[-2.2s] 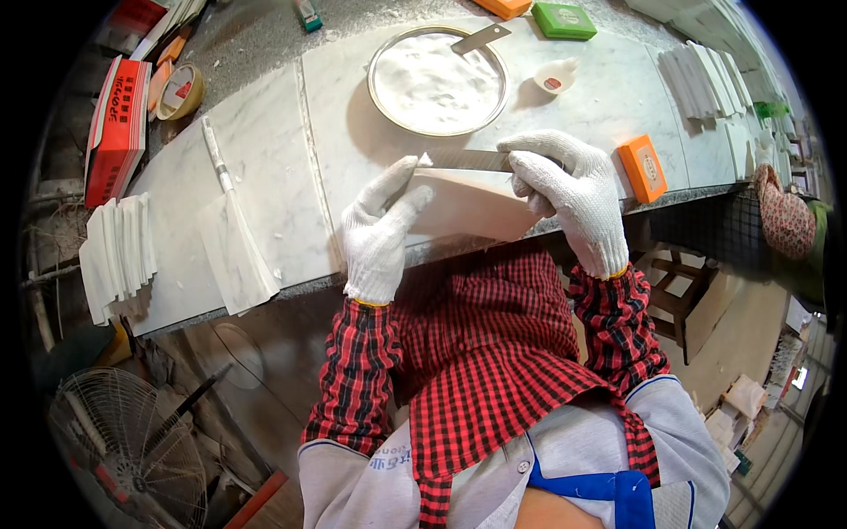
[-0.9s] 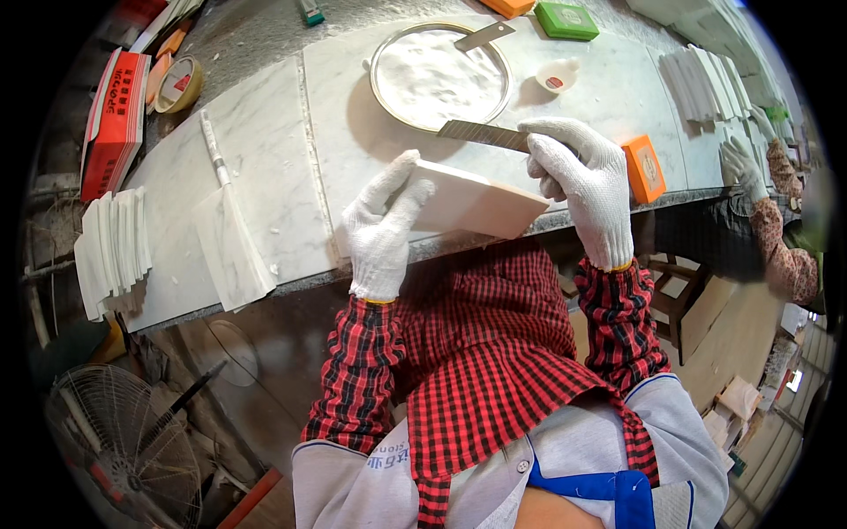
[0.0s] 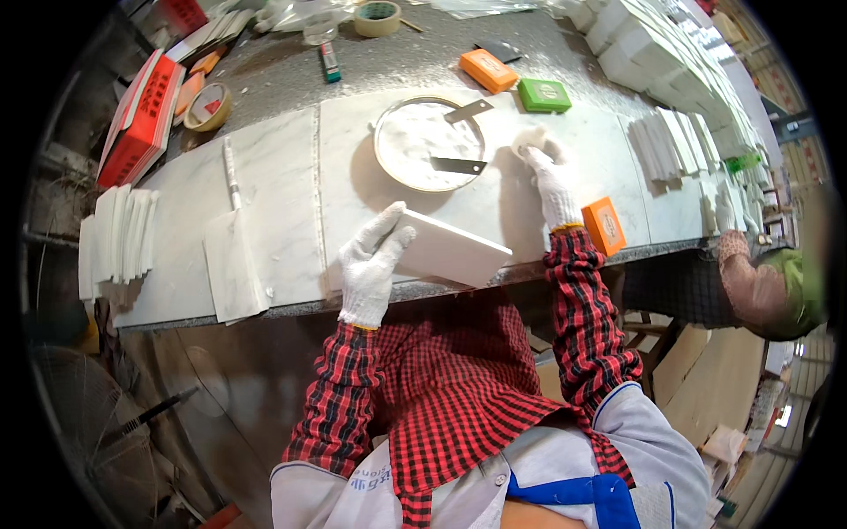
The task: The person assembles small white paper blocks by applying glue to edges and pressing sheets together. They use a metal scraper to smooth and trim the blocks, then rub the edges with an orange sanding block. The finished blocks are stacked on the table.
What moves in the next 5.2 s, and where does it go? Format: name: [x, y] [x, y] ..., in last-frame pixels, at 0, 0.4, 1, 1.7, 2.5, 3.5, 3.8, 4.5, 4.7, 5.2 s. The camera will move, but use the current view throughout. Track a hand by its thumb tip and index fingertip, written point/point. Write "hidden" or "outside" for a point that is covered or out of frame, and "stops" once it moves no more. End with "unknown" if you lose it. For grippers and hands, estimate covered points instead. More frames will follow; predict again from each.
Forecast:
white rectangular tile: [446, 251] [445, 250] [448, 251] [449, 252] [446, 252] [445, 255] [443, 270] [432, 240] [427, 249] [434, 239]
small plastic glue bottle: [533, 143] [505, 243] [477, 232] [474, 232] [472, 232] [537, 167] [541, 173] stops
left hand: [409, 232]/[398, 205] [413, 234]/[403, 206] [416, 238]/[404, 204] [414, 238]/[403, 203] [412, 238]/[401, 203] [406, 224]/[382, 194] [404, 229]/[379, 199] [410, 233]/[383, 187] [402, 243]/[391, 200] [403, 225]/[391, 198]
right hand: [527, 149]/[532, 135] [511, 238]/[500, 229] [480, 221]/[465, 222] [476, 220]/[466, 226] [473, 219]/[461, 222] [537, 171]/[540, 154] [539, 180]/[560, 159] [464, 254]/[463, 233] [460, 260]/[461, 238] [475, 166]/[474, 156]

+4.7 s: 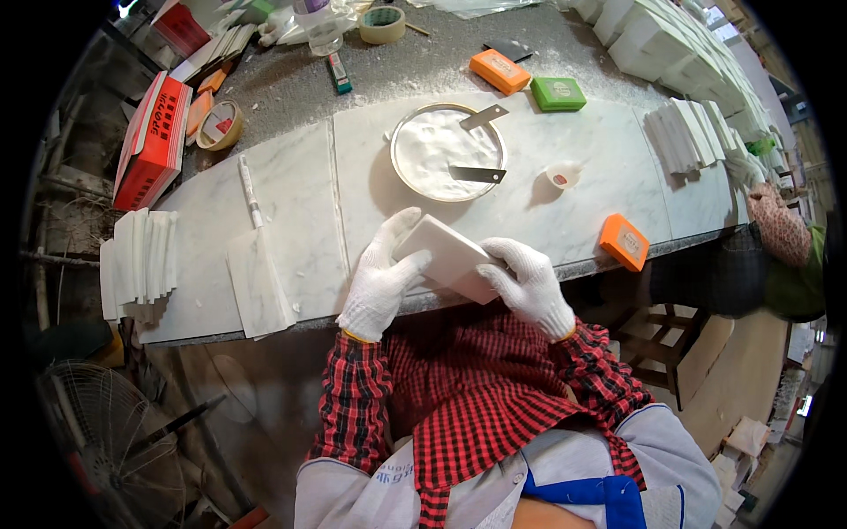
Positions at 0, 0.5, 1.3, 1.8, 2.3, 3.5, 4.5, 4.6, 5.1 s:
white rectangular tile: [450, 258] [457, 247] stops
small plastic glue bottle: [562, 176] [562, 176] [562, 176] [562, 176] [562, 176] [562, 176] [545, 223] [521, 222] [504, 215]
left hand: [425, 253]/[412, 210] [425, 236]/[412, 207] [428, 232]/[415, 210] [428, 231]/[416, 210] [422, 227]/[409, 206] [426, 226]/[413, 201] [428, 240]/[411, 207] stops
right hand: [484, 268]/[483, 246] [494, 173]/[492, 162] [511, 173]/[503, 170] [510, 179]/[503, 171] [506, 189]/[512, 164] [516, 200]/[524, 169] [550, 226]/[539, 212] [529, 222]/[517, 217] [509, 206]/[496, 212]

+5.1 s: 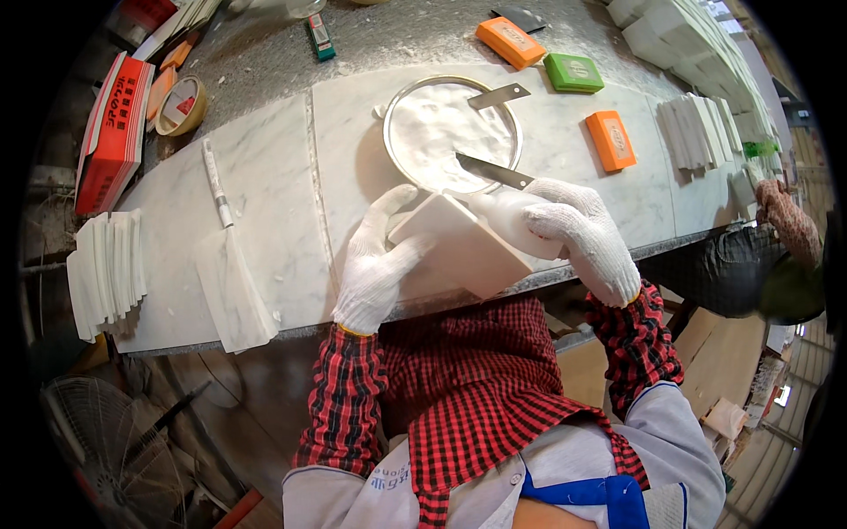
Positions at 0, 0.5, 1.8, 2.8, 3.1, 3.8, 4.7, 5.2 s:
white rectangular tile: [461, 246] [461, 245] [461, 248] [455, 239] [440, 247] [394, 192] [408, 268] [411, 269]
metal scraper blade: [496, 172] [496, 172] [496, 172] [496, 172] [498, 164] [521, 150] [552, 213] [563, 245]
small plastic glue bottle: [520, 221] [519, 221] [541, 218] [574, 171] stops
left hand: [428, 237]/[408, 192] [429, 237]/[408, 191] [428, 236]/[406, 193] [418, 213]/[391, 180] [405, 202]/[374, 163] [409, 134]/[398, 72] [419, 219]/[420, 157] [432, 242]/[421, 206]
right hand: [528, 213]/[509, 214] [529, 215]/[508, 213] [557, 225]/[537, 214] [527, 199]/[534, 165] [517, 163]/[502, 151] [520, 155]/[514, 144] [555, 217]/[549, 197] [571, 248]/[568, 238]

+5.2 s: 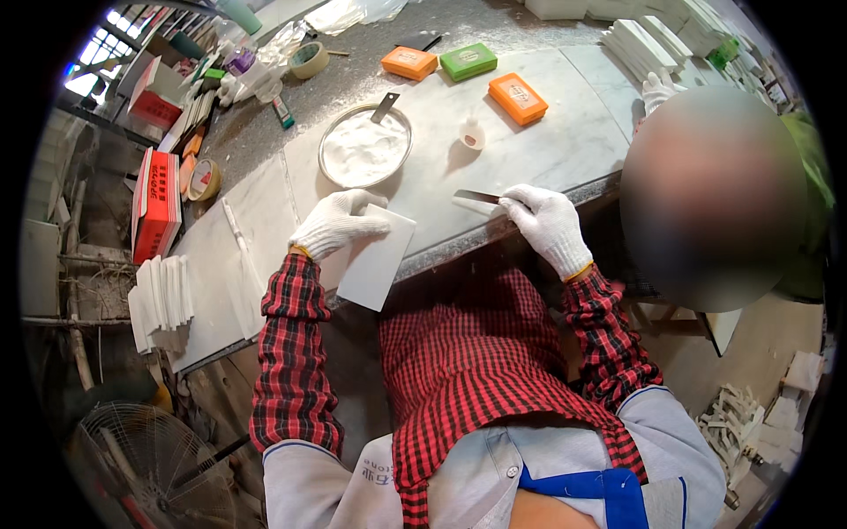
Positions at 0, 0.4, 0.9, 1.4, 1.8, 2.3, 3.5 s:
white rectangular tile: [376, 257] [390, 242] [397, 242] [402, 241] [395, 242] [386, 242] [381, 246]
metal scraper blade: [484, 197] [424, 198] [410, 210] [410, 213] [416, 220] [473, 229] [407, 222]
left hand: [381, 229]/[376, 208] [389, 225]/[377, 199] [411, 259]/[388, 208] [411, 254]/[392, 209] [411, 254]/[396, 213] [411, 280]/[388, 216] [392, 264]/[386, 216]
right hand: [505, 201]/[505, 196] [448, 193]/[441, 186] [429, 204]/[417, 196] [433, 211]/[423, 208] [434, 225]/[427, 218] [488, 244]/[483, 241] [435, 216]/[409, 211]

